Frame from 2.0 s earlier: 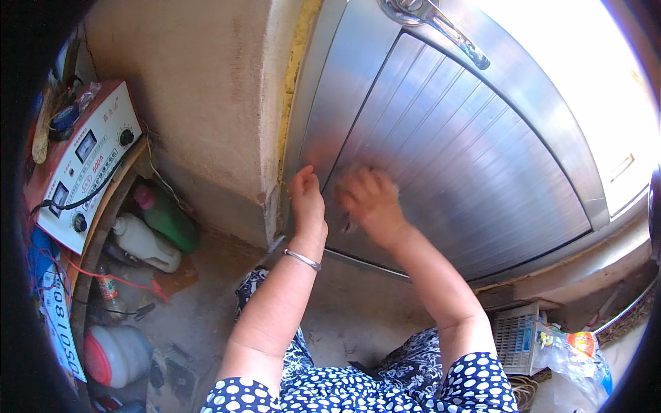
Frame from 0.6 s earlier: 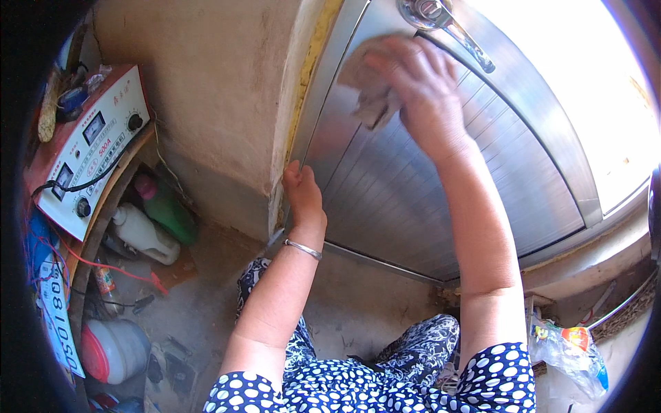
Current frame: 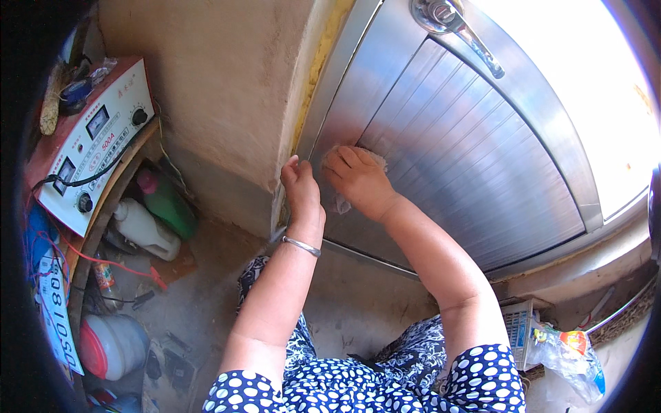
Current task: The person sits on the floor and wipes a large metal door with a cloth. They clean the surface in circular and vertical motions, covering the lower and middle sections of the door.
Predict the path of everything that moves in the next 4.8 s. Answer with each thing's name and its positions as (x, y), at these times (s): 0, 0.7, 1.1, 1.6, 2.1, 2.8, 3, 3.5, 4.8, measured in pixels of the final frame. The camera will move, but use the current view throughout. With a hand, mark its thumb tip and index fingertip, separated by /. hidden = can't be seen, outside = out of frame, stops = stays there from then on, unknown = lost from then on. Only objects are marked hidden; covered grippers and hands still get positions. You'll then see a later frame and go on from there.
gray cleaning cloth: (353, 173) (360, 104) (348, 188) (364, 61) (353, 144) (453, 142) (477, 131) (367, 225) (393, 227)
left hand: (302, 161)/(296, 156) (304, 165)/(297, 160) (299, 158)/(296, 155) (307, 163)/(301, 159) (301, 162)/(299, 160) (310, 155)/(306, 149) (314, 155)/(308, 150) (321, 157)/(313, 151) (320, 156)/(307, 148)
right hand: (340, 182)/(330, 167) (360, 115)/(348, 96) (328, 199)/(320, 186) (377, 75)/(362, 49) (331, 156)/(322, 143) (464, 158)/(459, 132) (479, 145)/(487, 121) (357, 232)/(352, 225) (388, 234)/(382, 226)

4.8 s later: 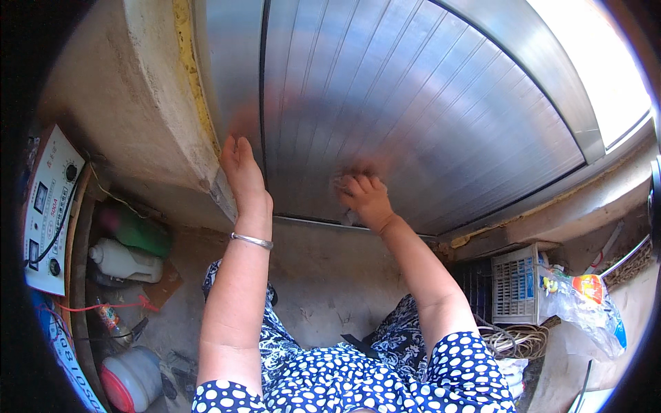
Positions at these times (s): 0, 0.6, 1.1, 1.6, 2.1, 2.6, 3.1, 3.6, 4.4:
gray cleaning cloth: (353, 192) (427, 117) (422, 169) (362, 217) (485, 132) (431, 175) (375, 218) (527, 121) (416, 208)
left hand: (241, 140)/(231, 135) (242, 138)/(235, 134) (244, 138)/(231, 137) (254, 137)/(238, 135) (251, 133)/(237, 125) (252, 136)/(232, 134) (249, 138)/(232, 135) (253, 135)/(241, 126) (259, 139)/(234, 137)
right hand: (350, 202)/(341, 194) (445, 133)/(442, 106) (411, 171)/(436, 168) (362, 207)/(368, 203) (486, 122)/(503, 114) (431, 167)/(445, 165) (383, 209)/(381, 208) (532, 113)/(541, 108) (422, 197)/(419, 191)

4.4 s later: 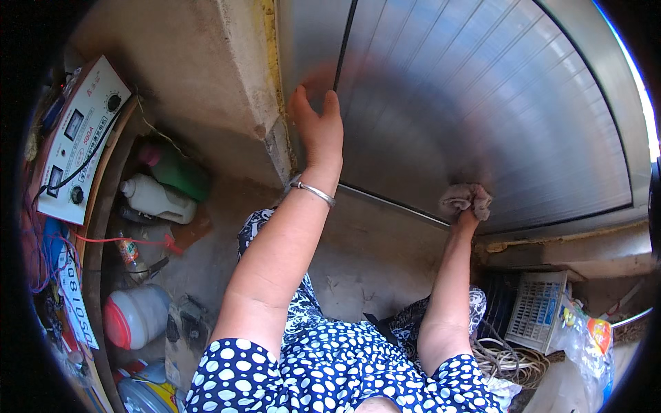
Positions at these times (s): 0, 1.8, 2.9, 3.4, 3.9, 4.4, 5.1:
gray cleaning cloth: (465, 201) (480, 209) (470, 216) (476, 215) (603, 174) (488, 219) (473, 213)
left hand: (327, 95)/(299, 89) (338, 95)/(299, 86) (326, 89)/(302, 74) (312, 94)/(293, 82) (315, 90)/(295, 78) (314, 91)/(291, 77) (299, 92)/(278, 78)
right hand: (474, 191)/(472, 185) (486, 203)/(480, 198) (476, 210)/(476, 205) (480, 209)/(479, 206) (608, 165)/(616, 162) (498, 215)/(497, 211) (485, 206)/(478, 207)

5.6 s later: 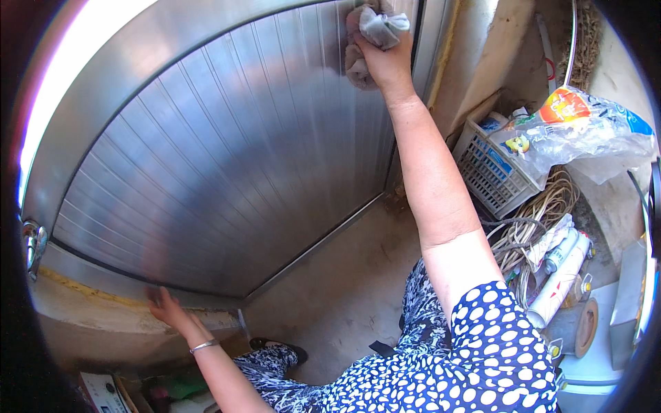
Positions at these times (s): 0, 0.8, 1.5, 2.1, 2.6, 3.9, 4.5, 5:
gray cleaning cloth: (374, 41) (353, 197) (387, 200) (360, 258) (365, 287) (371, 298) (408, 293) (504, 318)
wooden folding stool with woven seat: hidden hidden hidden hidden (413, 328) (391, 365) (432, 266) (545, 161)
left hand: (162, 289)/(149, 288) (166, 286)/(154, 289) (252, 342)/(248, 341) (249, 343)/(243, 346) (297, 367)/(298, 359) (344, 403)/(335, 395) (332, 355)/(313, 342) (347, 349)/(328, 329)
right hand: (352, 42)/(380, 24) (342, 191)/(344, 186) (380, 188)/(374, 184) (353, 252)/(336, 254) (359, 276)/(347, 276) (363, 289)/(372, 286) (411, 280)/(394, 290) (507, 317)/(491, 313)

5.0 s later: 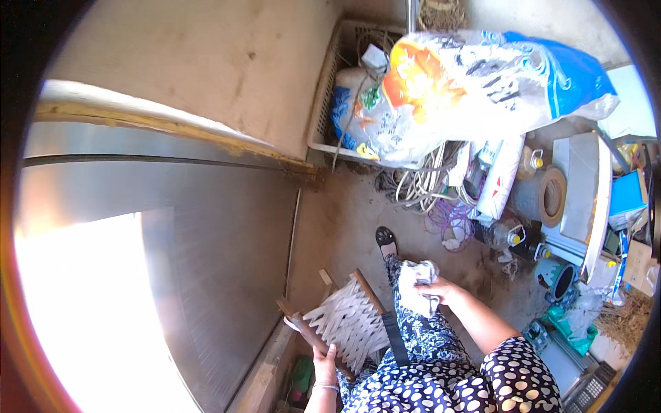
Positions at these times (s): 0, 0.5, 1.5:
gray cleaning cloth: (417, 286) (427, 304) outside
wooden folding stool with woven seat: (343, 322) (340, 393) outside
left hand: (335, 345)/(324, 337) (344, 365)/(334, 356) outside/(331, 404)
right hand: (415, 291)/(410, 281) (419, 309)/(416, 297) outside

